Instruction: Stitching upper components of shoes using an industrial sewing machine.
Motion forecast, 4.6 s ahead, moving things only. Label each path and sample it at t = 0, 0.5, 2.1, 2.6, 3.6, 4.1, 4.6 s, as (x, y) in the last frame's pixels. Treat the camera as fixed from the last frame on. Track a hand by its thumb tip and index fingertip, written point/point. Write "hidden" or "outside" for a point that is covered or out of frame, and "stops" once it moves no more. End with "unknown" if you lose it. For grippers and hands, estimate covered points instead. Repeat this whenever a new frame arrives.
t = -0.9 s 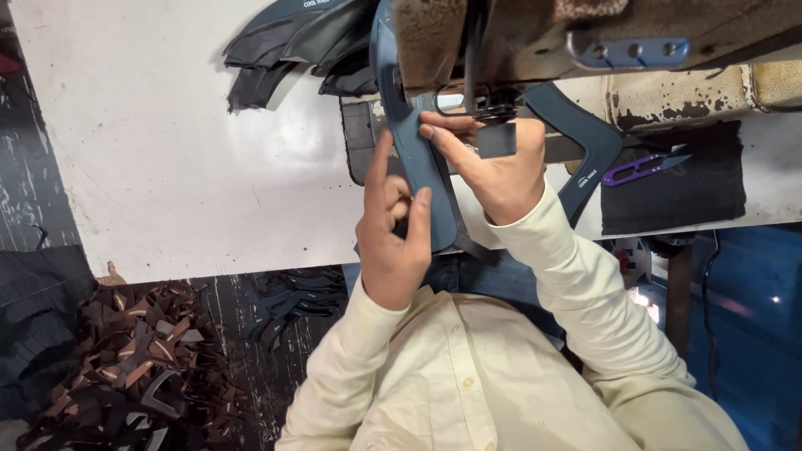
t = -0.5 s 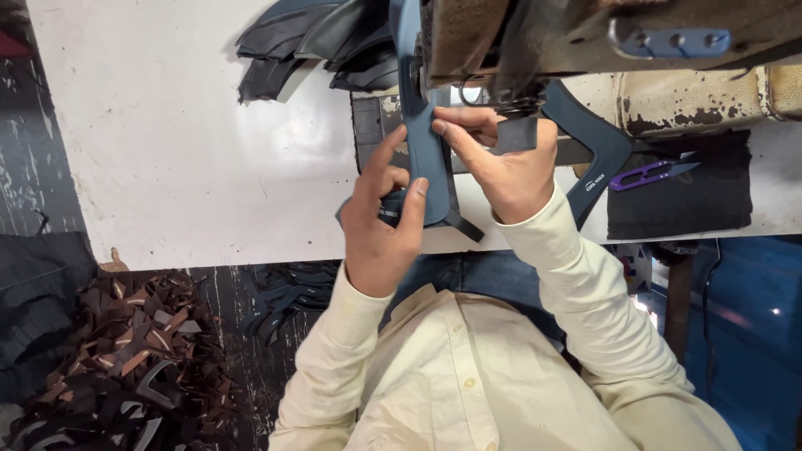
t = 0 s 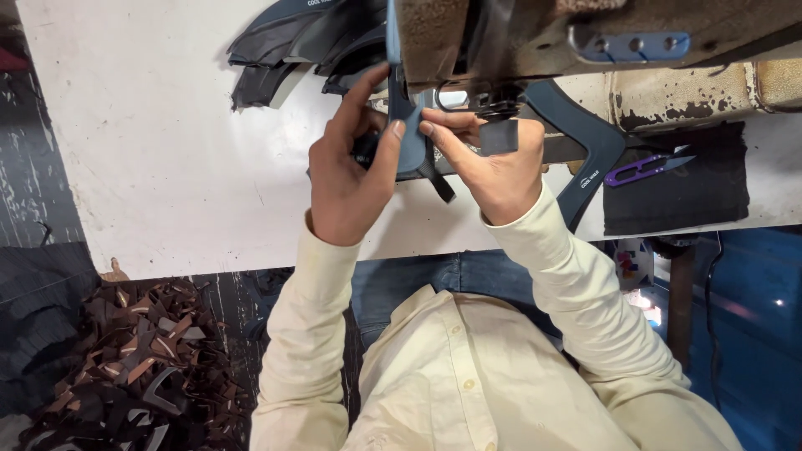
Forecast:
blue curved shoe upper panel: (406, 119) (389, 75) (397, 71) (401, 104) (409, 105) (400, 84) (332, 51)
blue curved shoe upper panel: (601, 143) (601, 143) (601, 143) (601, 143) (601, 143) (587, 160) (440, 197)
left hand: (396, 128)/(382, 69) (396, 68)/(377, 14) (410, 104)/(427, 67) (415, 127)/(407, 99) (420, 188)/(384, 136) (403, 124)/(386, 64) (433, 194)/(407, 143)
right hand: (430, 130)/(431, 109) (443, 125)/(440, 118) (788, 189)/(785, 171) (466, 154)/(466, 123) (442, 136)/(442, 118) (563, 134)/(578, 110) (456, 221)/(472, 179)

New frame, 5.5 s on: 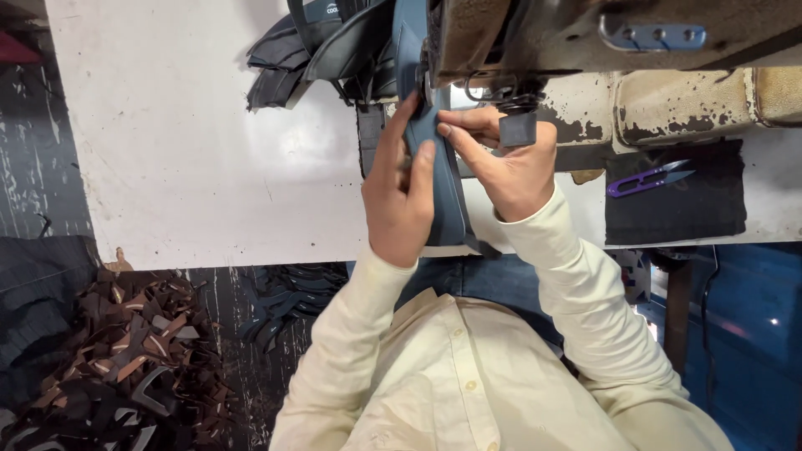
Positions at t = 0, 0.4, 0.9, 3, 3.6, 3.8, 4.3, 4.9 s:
blue curved shoe upper panel: (429, 138) (424, 136) (422, 116) (409, 68) (420, 96) (423, 116) (419, 108) (420, 110)
left hand: (426, 150)/(408, 102) (423, 194)/(399, 139) (409, 130)/(398, 69) (419, 95)/(436, 60) (420, 105)/(419, 88) (422, 129)/(412, 91) (421, 119)/(413, 84) (428, 187)/(394, 135)
right hand: (449, 131)/(446, 114) (447, 131)/(445, 113) (445, 130)/(444, 111) (764, 160)/(752, 124) (459, 130)/(459, 107) (448, 129)/(450, 104) (445, 128)/(445, 110) (444, 127)/(441, 110)

